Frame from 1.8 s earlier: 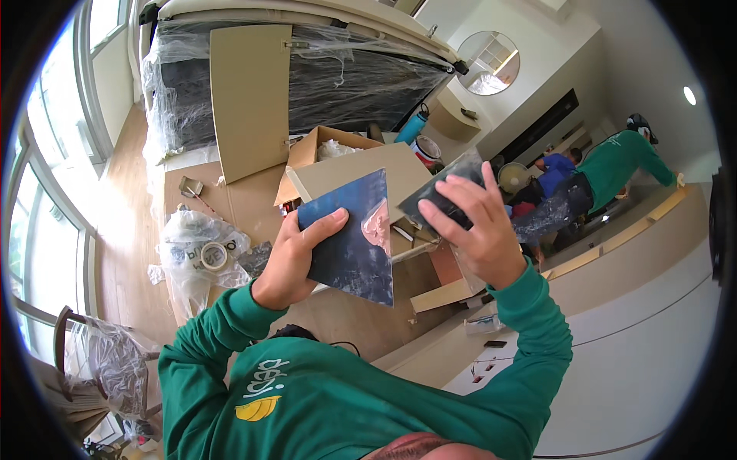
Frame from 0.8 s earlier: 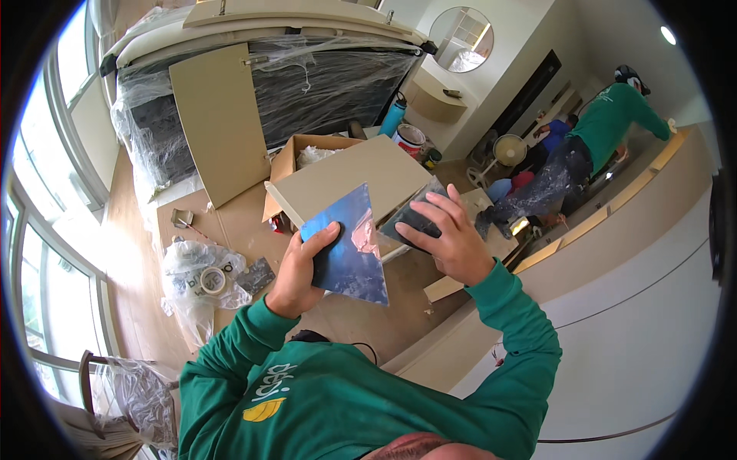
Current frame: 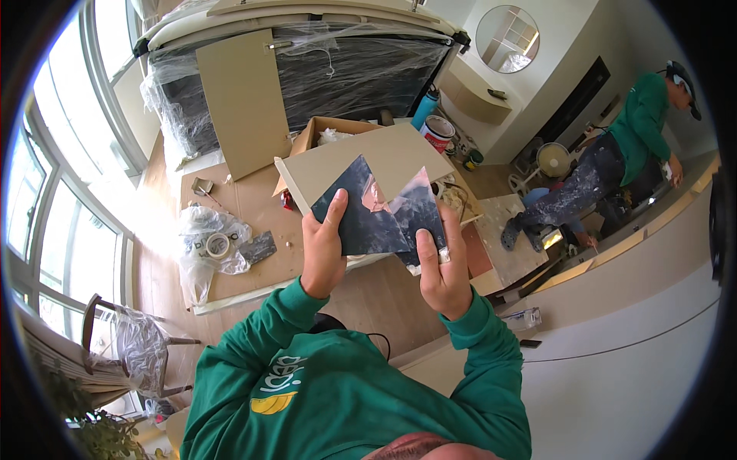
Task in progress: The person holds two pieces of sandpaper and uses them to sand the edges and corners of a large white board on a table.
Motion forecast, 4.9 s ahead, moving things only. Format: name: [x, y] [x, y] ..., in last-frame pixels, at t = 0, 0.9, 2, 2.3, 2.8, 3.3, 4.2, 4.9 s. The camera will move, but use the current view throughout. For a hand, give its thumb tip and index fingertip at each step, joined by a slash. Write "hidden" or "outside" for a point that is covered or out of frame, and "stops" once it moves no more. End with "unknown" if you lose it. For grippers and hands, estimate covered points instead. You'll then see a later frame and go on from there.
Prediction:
wide steel scraper with pink putty blob: [357, 213] [337, 189] [341, 218] [273, 269] [270, 316] [266, 314] stops
steel scraper with taped edge: [417, 216] [378, 181] [356, 175] [343, 180] [318, 214] [318, 212] [314, 209] [309, 196]
left hand: [343, 193]/[351, 187] [331, 186]/[331, 198] [327, 205]/[331, 206] [258, 263]/[262, 257] [256, 321]/[257, 315] [251, 319]/[252, 312] stops
right hand: [420, 236]/[421, 201] [405, 170]/[398, 164] [380, 182]/[367, 195] [358, 183]/[342, 193] [334, 215]/[321, 222] [334, 215]/[321, 222] [330, 212]/[317, 220] [324, 198]/[312, 207]

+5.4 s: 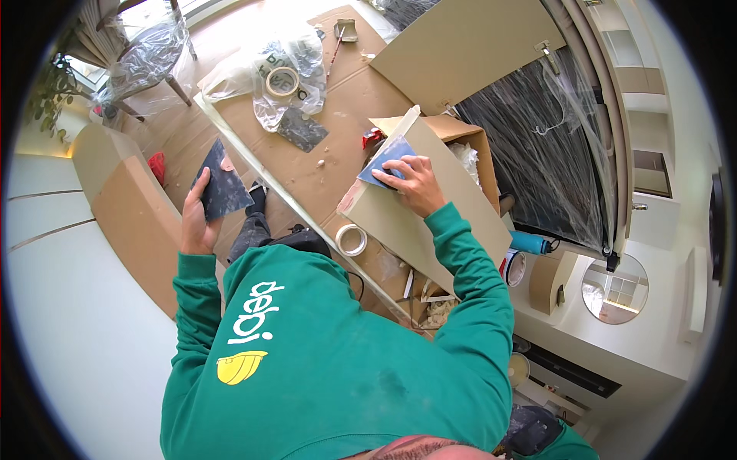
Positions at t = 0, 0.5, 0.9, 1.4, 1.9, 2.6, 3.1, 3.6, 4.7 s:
wide steel scraper with pink putty blob: [221, 183] [233, 180] [335, 191] [257, 188] [228, 197] [224, 196] [229, 188] [224, 195] [219, 201]
steel scraper with taped edge: [388, 164] [407, 161] [371, 185] [391, 166] [369, 211] [401, 156] [406, 151] [387, 172] [367, 212]
left hand: [205, 170]/[215, 167] [219, 166]/[229, 163] [325, 168]/[340, 171] [242, 169]/[257, 167] [212, 185]/[227, 179] [209, 182]/[222, 177] [214, 174]/[228, 168] [207, 181]/[222, 177] [203, 186]/[214, 179]
right hand: [396, 184]/[379, 174] [414, 179]/[396, 166] [376, 211]/[359, 196] [404, 184]/[394, 164] [373, 230]/[358, 208] [411, 176]/[392, 158] [412, 171]/[397, 154] [398, 189]/[382, 171] [375, 234]/[357, 216]

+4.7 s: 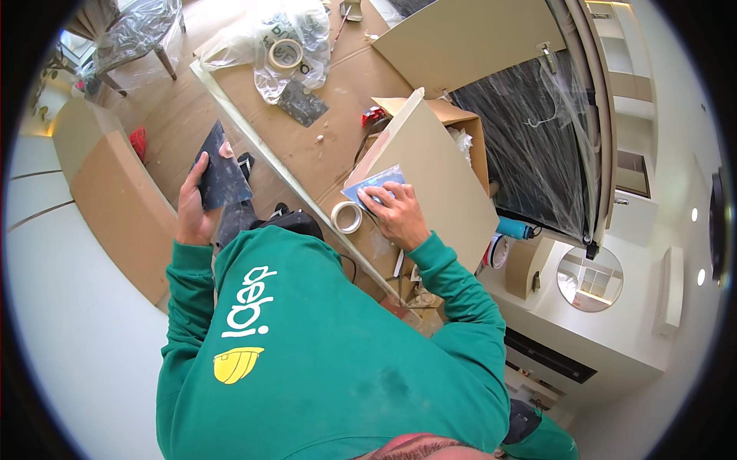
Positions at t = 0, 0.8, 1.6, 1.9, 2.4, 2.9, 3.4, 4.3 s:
wide steel scraper with pink putty blob: [221, 171] [319, 136] [347, 159] [247, 134] [216, 154] [217, 146] [214, 150] [209, 154]
steel scraper with taped edge: [374, 187] [452, 171] [408, 220] [442, 145] [417, 120] [411, 120] [421, 108] [429, 103]
left hand: [205, 155]/[217, 148] [300, 133]/[303, 118] [328, 170]/[348, 159] [222, 130]/[234, 122] [191, 149]/[204, 140] [192, 141]/[206, 133] [191, 144]/[203, 136] [186, 149]/[198, 142]
right hand: [381, 210]/[364, 191] [450, 183]/[448, 158] [444, 188]/[412, 175] [452, 159]/[445, 137] [417, 142]/[403, 125] [413, 143]/[397, 126] [420, 132]/[406, 116] [432, 124]/[417, 109]

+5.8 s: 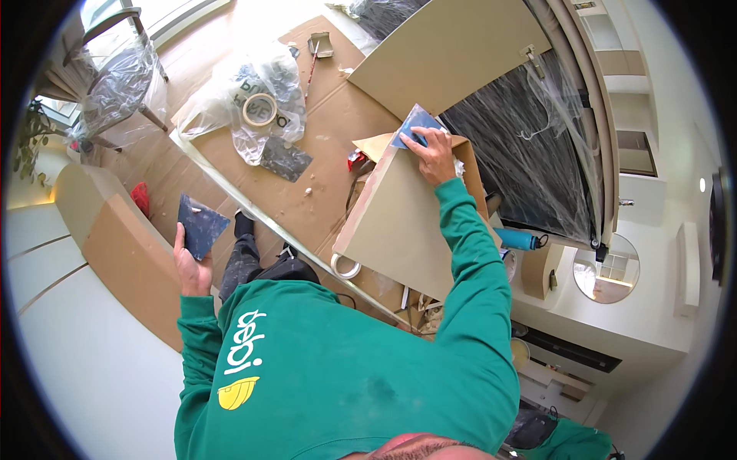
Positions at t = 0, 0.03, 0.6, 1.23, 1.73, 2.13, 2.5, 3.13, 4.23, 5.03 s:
wide steel scraper with pink putty blob: [200, 227] [201, 227] [279, 204] [396, 276] [277, 175] [186, 196] [187, 202] [177, 192] [181, 188] [187, 190]
steel scraper with taped edge: [418, 129] [417, 128] [431, 166] [494, 264] [441, 193] [424, 150] [415, 146] [406, 144] [409, 145] [382, 187]
left hand: [179, 224]/[189, 214] [179, 224]/[189, 214] [252, 190]/[275, 183] [402, 257]/[406, 248] [267, 145]/[285, 147] [174, 182]/[184, 178] [173, 187]/[183, 183] [160, 178]/[170, 174] [165, 174]/[176, 170] [170, 173]/[181, 170]
right hand: [424, 149]/[405, 136] [422, 148]/[403, 135] [445, 185]/[441, 170] [481, 285]/[477, 277] [446, 216]/[442, 195] [424, 162]/[419, 147] [417, 155]/[413, 141] [410, 164]/[407, 148] [411, 160]/[409, 144] [387, 207]/[382, 188]

